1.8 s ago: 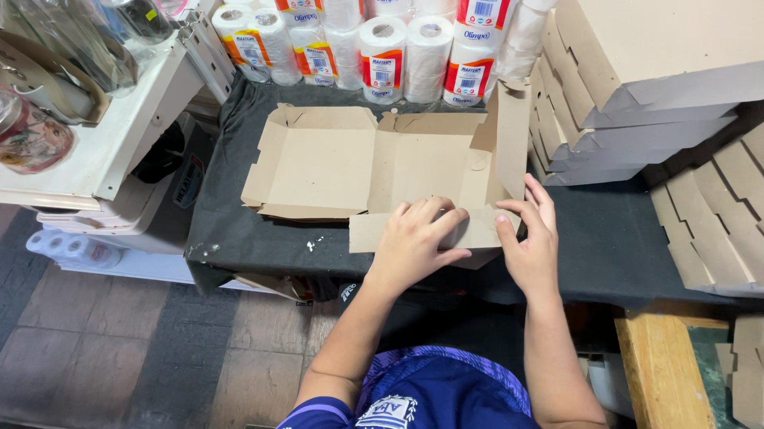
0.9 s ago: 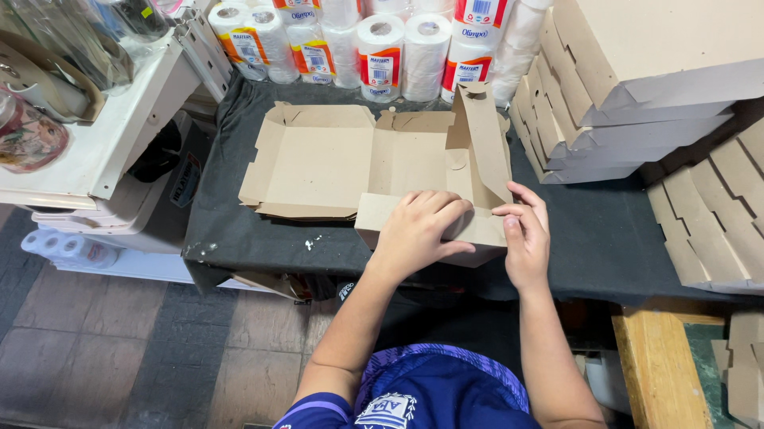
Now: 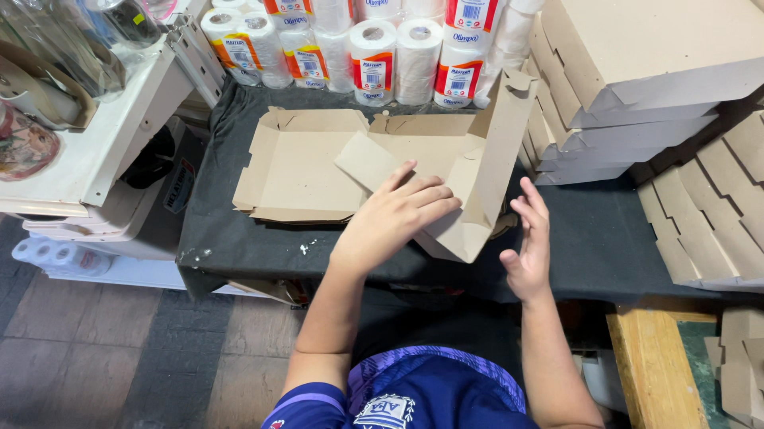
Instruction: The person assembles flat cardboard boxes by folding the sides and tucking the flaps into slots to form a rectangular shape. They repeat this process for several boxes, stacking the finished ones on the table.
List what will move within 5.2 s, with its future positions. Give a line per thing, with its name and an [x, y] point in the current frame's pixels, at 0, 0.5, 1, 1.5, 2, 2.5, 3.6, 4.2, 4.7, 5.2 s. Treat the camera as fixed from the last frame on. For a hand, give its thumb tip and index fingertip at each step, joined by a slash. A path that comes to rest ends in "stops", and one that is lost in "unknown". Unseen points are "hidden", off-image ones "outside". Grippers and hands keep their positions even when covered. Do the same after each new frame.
brown cardboard pizza box: [454, 197] [418, 200] [426, 207] [434, 206] [434, 202] [424, 187] [442, 171] [440, 175] [468, 172] [483, 175]
left hand: [429, 226]/[454, 203] [359, 196]/[378, 193] [352, 188]/[383, 181] [406, 239]/[417, 204] [400, 230]/[414, 201] [395, 218]/[390, 183] [353, 191]/[344, 177] [389, 216]/[346, 182] [439, 251]/[396, 188] [421, 231]/[401, 207]
right hand: [502, 256]/[512, 199] [560, 191]/[587, 164] [525, 197]/[536, 175] [540, 198]/[556, 185] [545, 197]/[531, 200] [559, 198]/[546, 175] [492, 217]/[510, 188] [495, 226]/[502, 191] [496, 219]/[499, 193] [499, 224]/[517, 199]

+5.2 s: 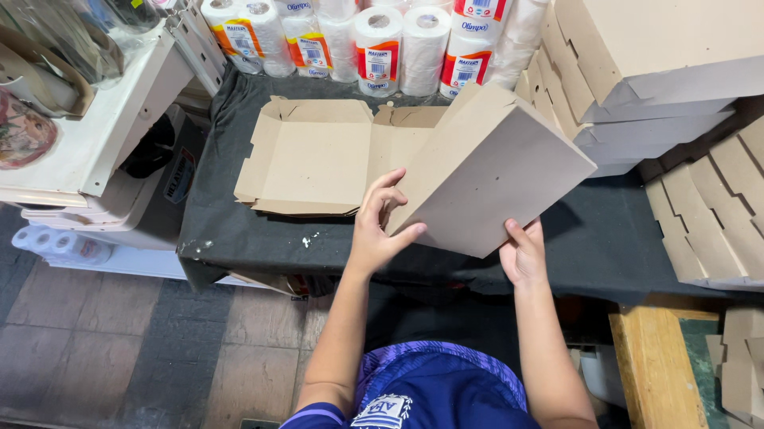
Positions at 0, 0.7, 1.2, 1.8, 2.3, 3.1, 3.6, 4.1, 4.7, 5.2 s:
brown cardboard pizza box: [489, 170] [450, 215] [439, 190] [499, 126] [643, 57] [721, 6] [693, 31] stops
brown cardboard pizza box: [368, 155] [368, 155] [368, 155] [368, 155] [368, 155] [368, 155] [368, 155] [368, 155] [408, 136] [420, 117]
left hand: [426, 226]/[406, 202] [413, 236]/[392, 182] [396, 216]/[370, 175] [399, 189]/[383, 160] [523, 134]/[496, 81] [627, 72]/[605, 23] [599, 79]/[583, 36] [491, 243]/[493, 213] [471, 217]/[468, 219] [461, 211]/[464, 209]
right hand: [504, 220]/[523, 195] [483, 244]/[521, 195] [496, 225]/[546, 179] [583, 223]/[587, 208] [736, 182]/[740, 148] [739, 101]/outside [642, 128]/[680, 91] [541, 198]/[556, 173] [523, 225]/[530, 214] [502, 223]/[520, 198]

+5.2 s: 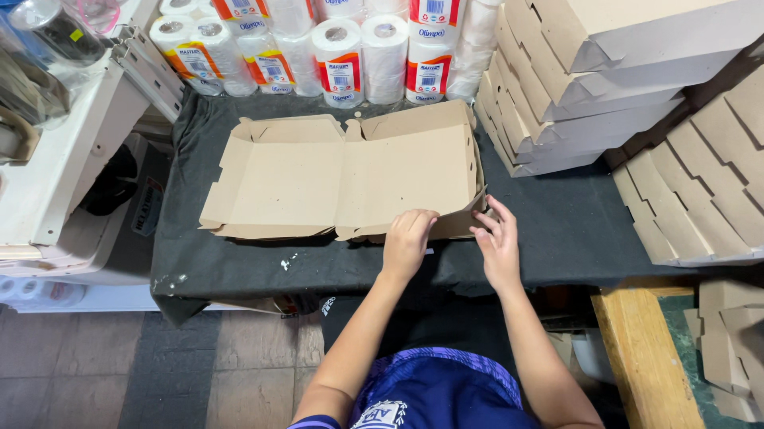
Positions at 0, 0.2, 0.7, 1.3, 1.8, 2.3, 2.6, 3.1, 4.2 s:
brown cardboard pizza box: [346, 176] [347, 179] [351, 183] [352, 183] [349, 181] [346, 184] [345, 184] [341, 191] [328, 201]
left hand: [435, 220]/[438, 216] [439, 227]/[442, 222] [450, 205]/[450, 205] [464, 200]/[461, 196] [457, 206]/[457, 201] [456, 217]/[458, 210] [458, 222]/[464, 207] [454, 246]/[459, 230] [412, 263]/[402, 263]
right hand: [477, 228]/[492, 201] [474, 225]/[470, 201] [460, 232]/[468, 218] [471, 235]/[476, 225] [464, 221]/[472, 223] [459, 215]/[469, 215] [463, 212]/[469, 210] [486, 192]/[485, 188] [411, 127]/[402, 100]

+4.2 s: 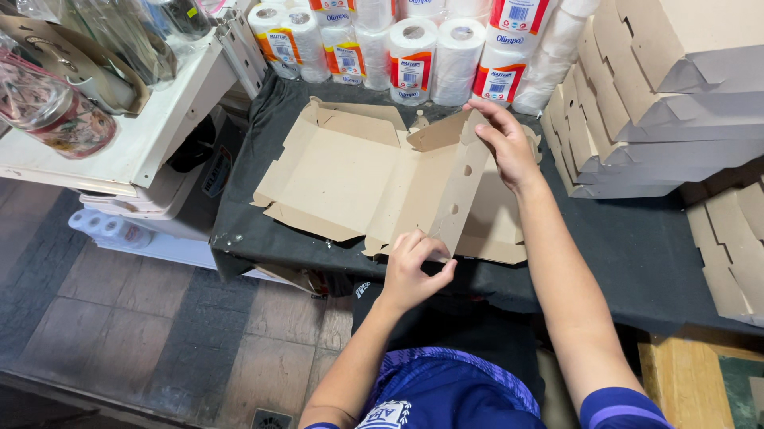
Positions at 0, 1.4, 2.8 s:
brown cardboard pizza box: [388, 181] [395, 185] [415, 204]
left hand: [454, 259]/[445, 257] [395, 237]/[383, 206] [460, 230]/[460, 218]
right hand: [476, 126]/[471, 99] [531, 156]/[532, 154] [582, 213]/[574, 197]

